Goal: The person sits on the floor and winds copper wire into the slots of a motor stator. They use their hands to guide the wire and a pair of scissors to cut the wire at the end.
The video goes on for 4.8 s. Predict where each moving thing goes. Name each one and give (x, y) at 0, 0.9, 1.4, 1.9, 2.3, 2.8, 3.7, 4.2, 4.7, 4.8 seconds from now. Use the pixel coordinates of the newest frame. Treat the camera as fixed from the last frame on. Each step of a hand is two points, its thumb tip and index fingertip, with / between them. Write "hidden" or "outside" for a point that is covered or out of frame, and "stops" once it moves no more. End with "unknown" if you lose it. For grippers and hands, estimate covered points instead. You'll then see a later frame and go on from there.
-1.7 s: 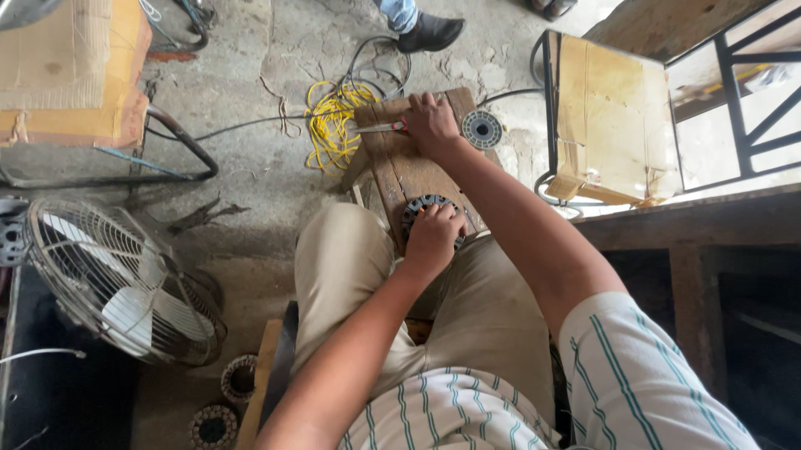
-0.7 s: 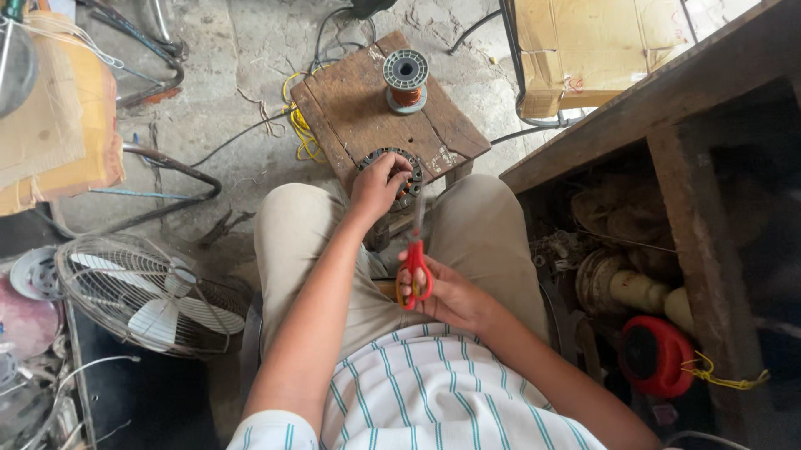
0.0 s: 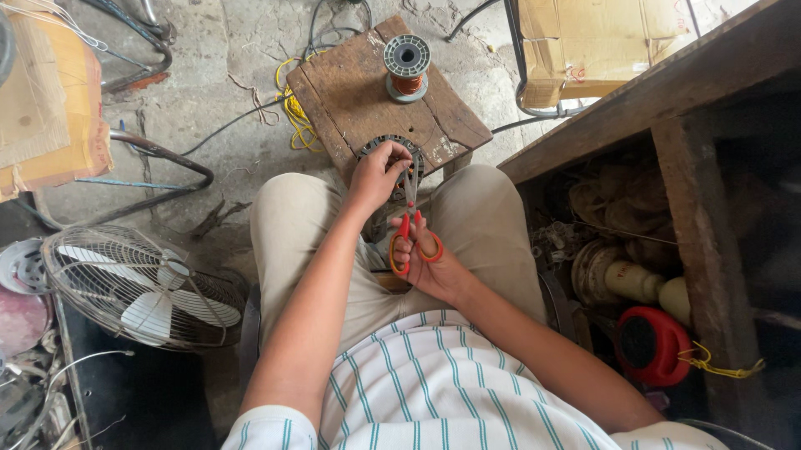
red-handled scissors: (411, 217) (408, 210) (407, 205) (406, 199) stops
left hand: (408, 163)/(404, 158) (404, 160)/(405, 159) (394, 150)/(396, 148) stops
right hand: (424, 219)/(393, 225) (426, 203)/(393, 215) (426, 203)/(392, 215) (425, 192)/(391, 206) (421, 186)/(390, 202) (418, 188)/(391, 207) (421, 191)/(388, 207) stops

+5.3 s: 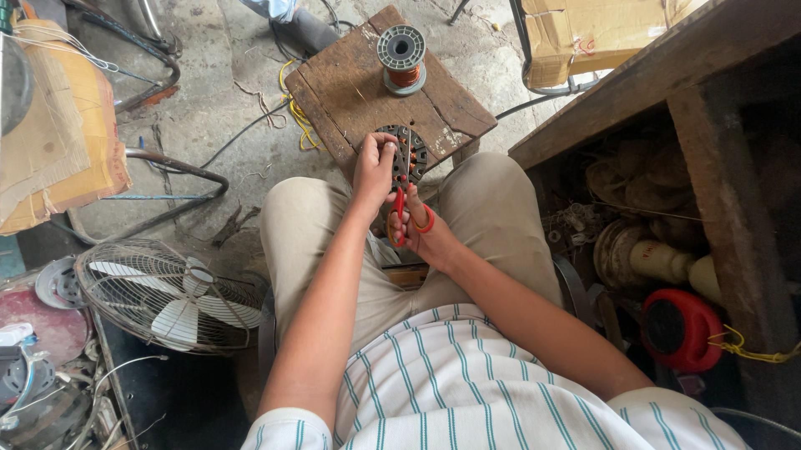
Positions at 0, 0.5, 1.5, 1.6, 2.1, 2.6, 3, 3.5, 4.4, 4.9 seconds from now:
red-handled scissors: (404, 190) (406, 189) (405, 186) (404, 186) (399, 189) (425, 185) (454, 172) (455, 147) (449, 144) (449, 144)
left hand: (391, 143)/(393, 143) (390, 144)/(393, 142) (389, 143)/(391, 142) (388, 144)/(390, 143) (383, 140)/(385, 139) (364, 138)/(356, 136) (363, 141)/(353, 143) (360, 137)/(346, 132) (394, 155)/(390, 150) (391, 155)/(385, 154)
right hand: (415, 187)/(387, 202) (415, 184)/(390, 200) (408, 185)/(390, 203) (408, 185)/(390, 203) (400, 192)/(388, 209) (413, 208)/(441, 190) (450, 195)/(474, 183) (468, 172)/(469, 156) (409, 162)/(408, 155) (401, 151)/(403, 143)

